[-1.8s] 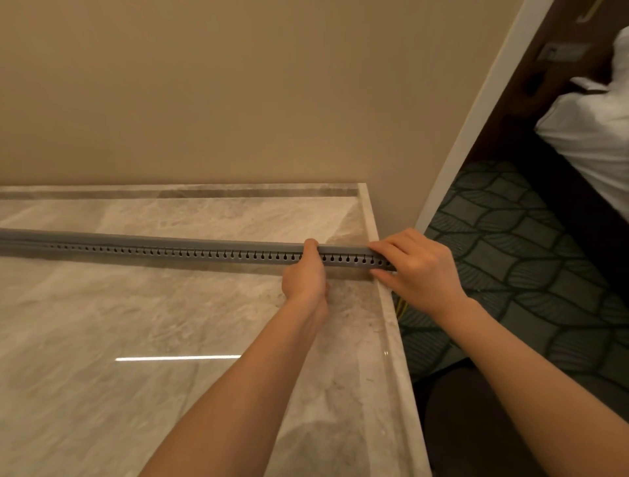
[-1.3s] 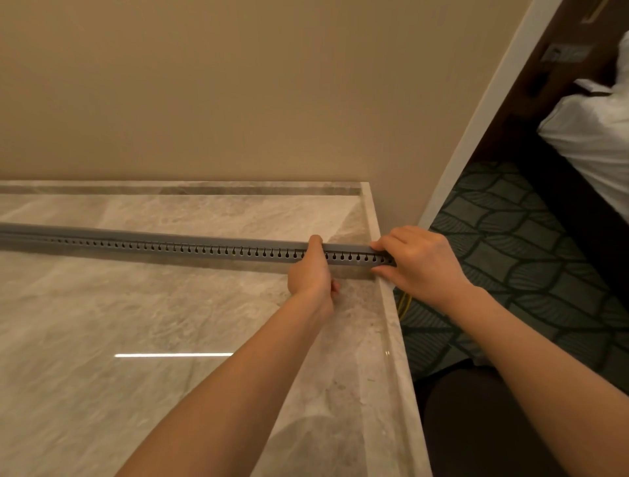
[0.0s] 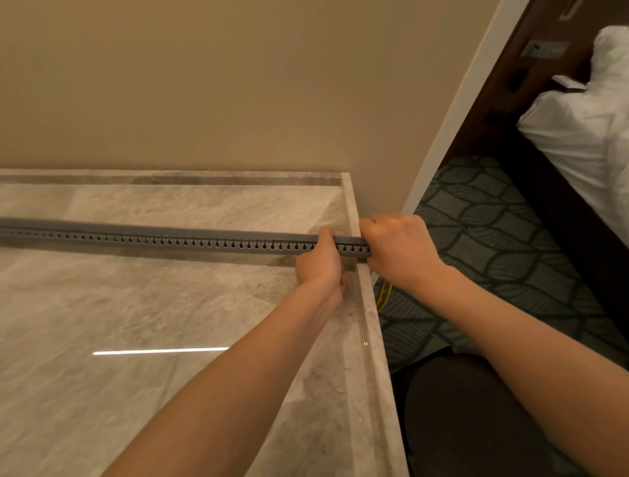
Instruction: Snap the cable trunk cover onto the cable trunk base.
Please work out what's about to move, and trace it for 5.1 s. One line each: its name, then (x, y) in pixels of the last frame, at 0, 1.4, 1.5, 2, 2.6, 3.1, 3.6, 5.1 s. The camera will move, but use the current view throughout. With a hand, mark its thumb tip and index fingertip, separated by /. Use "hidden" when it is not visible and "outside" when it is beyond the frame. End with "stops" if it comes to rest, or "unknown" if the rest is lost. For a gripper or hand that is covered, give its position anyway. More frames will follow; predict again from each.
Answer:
grey slotted cable trunk with cover: (138, 235) (133, 232) (135, 233) (128, 235) (122, 236) (70, 236) (54, 215) (32, 191)
left hand: (332, 232)/(337, 244) (304, 240)/(307, 244) (307, 238)/(306, 246) (312, 240)/(306, 244) (279, 248)/(279, 236) (165, 252)/(172, 238) (161, 216)/(172, 207) (166, 190)/(152, 173)
right hand: (374, 243)/(375, 242) (364, 238)/(372, 241) (365, 238)/(372, 240) (371, 238)/(372, 241) (366, 249)/(359, 243) (322, 254)/(319, 239) (276, 220)/(284, 206) (290, 169)/(285, 167)

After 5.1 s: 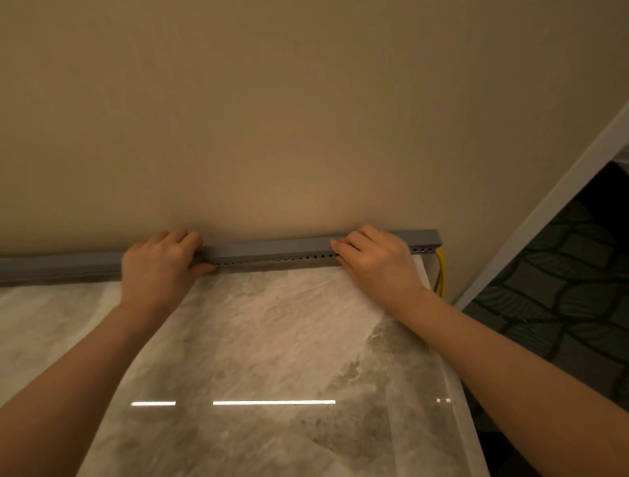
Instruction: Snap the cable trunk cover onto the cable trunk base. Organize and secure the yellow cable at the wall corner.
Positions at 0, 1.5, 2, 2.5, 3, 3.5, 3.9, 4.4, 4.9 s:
grey slotted cable trunk with cover: (69, 267) (201, 230) (201, 230) (209, 253) (216, 259) (214, 252) (220, 254) (215, 254) (214, 255)
yellow cable bundle: (441, 270) (441, 270) (441, 270) (441, 270) outside outside outside outside outside
left hand: (202, 278)/(186, 263) outside outside outside outside outside outside outside outside
right hand: (346, 247)/(339, 246) outside outside outside outside outside outside outside outside

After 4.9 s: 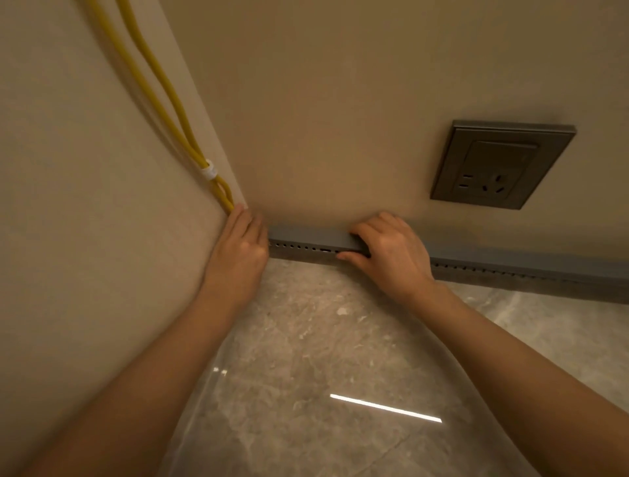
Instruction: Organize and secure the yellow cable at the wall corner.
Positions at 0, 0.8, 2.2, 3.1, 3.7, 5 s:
grey slotted cable trunk with cover: (560, 271) (566, 266) (624, 276) outside outside (608, 270)
yellow cable bundle: (192, 149) outside stops
left hand: (252, 244)/(253, 232) (290, 269)/(271, 223) (264, 260)/(269, 220) (396, 266)/(400, 264) (479, 237)/(458, 263) (615, 287)/(602, 290)
right hand: (343, 253)/(359, 238) (337, 251)/(331, 234) (382, 242)/(377, 249) (395, 254)/(384, 261) outside/(623, 284) outside

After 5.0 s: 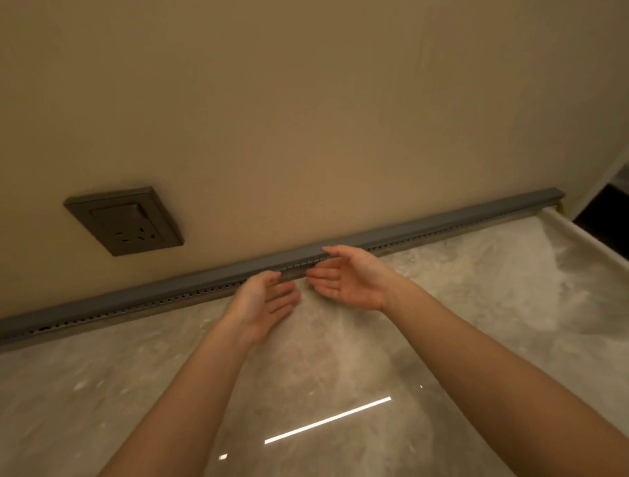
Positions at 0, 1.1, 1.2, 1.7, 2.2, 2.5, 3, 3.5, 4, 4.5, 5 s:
grey slotted cable trunk with cover: (290, 262) (298, 261) (301, 261) (326, 252) (333, 252) (330, 253) (293, 260) stops
left hand: (281, 275)/(288, 278) (393, 231)/(410, 243) (393, 231)/(409, 244) (464, 216)/(475, 233) (470, 209)/(477, 227) (462, 209)/(464, 226) (427, 229)/(422, 243) (408, 240)/(361, 247) (339, 261)/(295, 247) (72, 373)/(34, 341) outside
right hand: (321, 251)/(311, 268) (444, 223)/(442, 229) (446, 224)/(445, 231) (544, 204)/(557, 189) (530, 208)/(545, 196) (523, 213)/(540, 198) (542, 210)/(557, 194) (476, 253)/(468, 215) (357, 276)/(350, 234) (102, 365)/(95, 310) (37, 381)/(23, 335)

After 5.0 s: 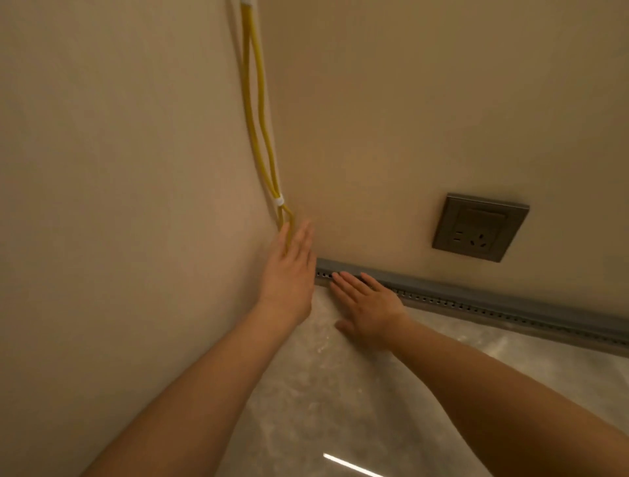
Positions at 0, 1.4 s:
yellow cable bundle: (269, 172) (278, 107)
left hand: (314, 277)/(318, 238) (284, 181)/(280, 175)
right hand: (333, 316)/(330, 276) (290, 137)/(289, 156)

